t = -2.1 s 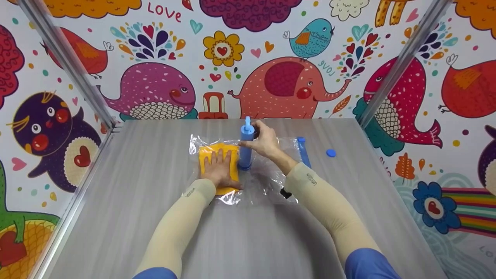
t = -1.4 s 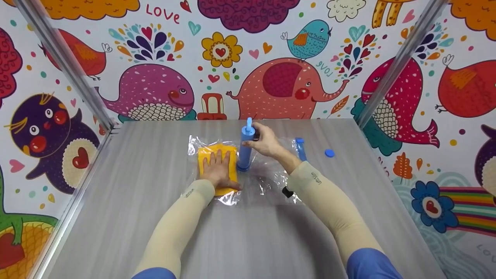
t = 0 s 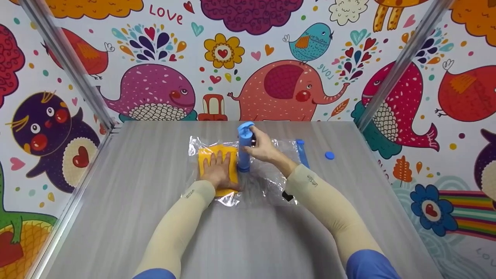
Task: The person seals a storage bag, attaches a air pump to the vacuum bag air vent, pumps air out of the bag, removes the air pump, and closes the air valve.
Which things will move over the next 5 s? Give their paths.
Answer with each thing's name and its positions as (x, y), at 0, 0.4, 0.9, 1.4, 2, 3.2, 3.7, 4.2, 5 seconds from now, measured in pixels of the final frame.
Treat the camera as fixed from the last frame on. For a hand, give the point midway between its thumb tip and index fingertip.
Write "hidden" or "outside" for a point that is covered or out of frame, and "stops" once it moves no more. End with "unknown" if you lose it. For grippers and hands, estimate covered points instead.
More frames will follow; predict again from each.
right hand: (243, 143) (241, 142) (241, 142) (244, 140) (241, 146) (246, 144) (245, 142) (247, 136) (247, 129)

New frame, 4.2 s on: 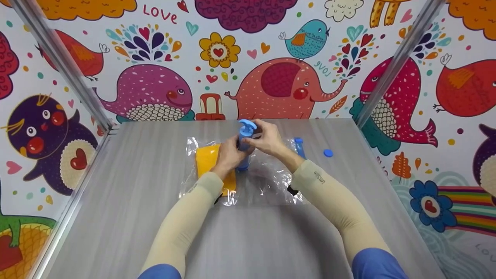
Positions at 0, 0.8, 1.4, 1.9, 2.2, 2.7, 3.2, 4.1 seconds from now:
right hand: (244, 135) (244, 129) (240, 131) (242, 117) (243, 102) (243, 89) (248, 88) (243, 104)

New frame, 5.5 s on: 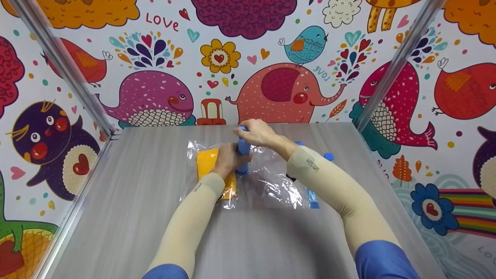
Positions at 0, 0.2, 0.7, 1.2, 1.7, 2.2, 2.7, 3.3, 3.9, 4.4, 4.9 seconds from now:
right hand: (238, 137) (238, 137) (240, 133) (242, 117) (245, 97) (246, 91) (247, 92) (244, 98) (243, 119) (241, 132) (240, 134)

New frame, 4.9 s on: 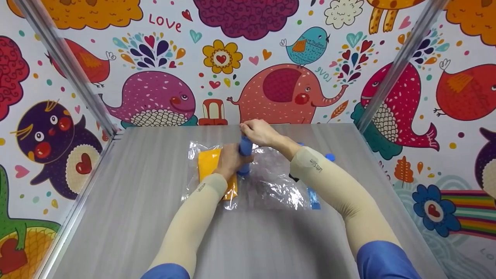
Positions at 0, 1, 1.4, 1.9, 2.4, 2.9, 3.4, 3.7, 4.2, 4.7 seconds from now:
right hand: (242, 135) (242, 128) (244, 117) (244, 96) (242, 98) (245, 97) (249, 96) (249, 100) (245, 116) (241, 126)

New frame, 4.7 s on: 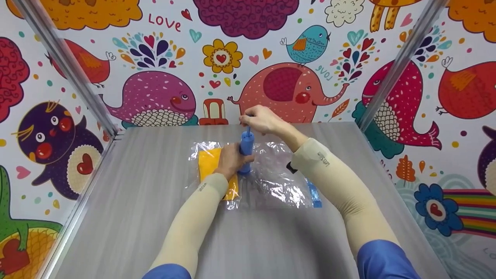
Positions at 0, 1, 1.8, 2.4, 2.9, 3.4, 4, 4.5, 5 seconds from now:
right hand: (242, 126) (242, 138) (248, 114) (253, 96) (255, 96) (254, 97) (251, 104) (249, 113) (247, 123)

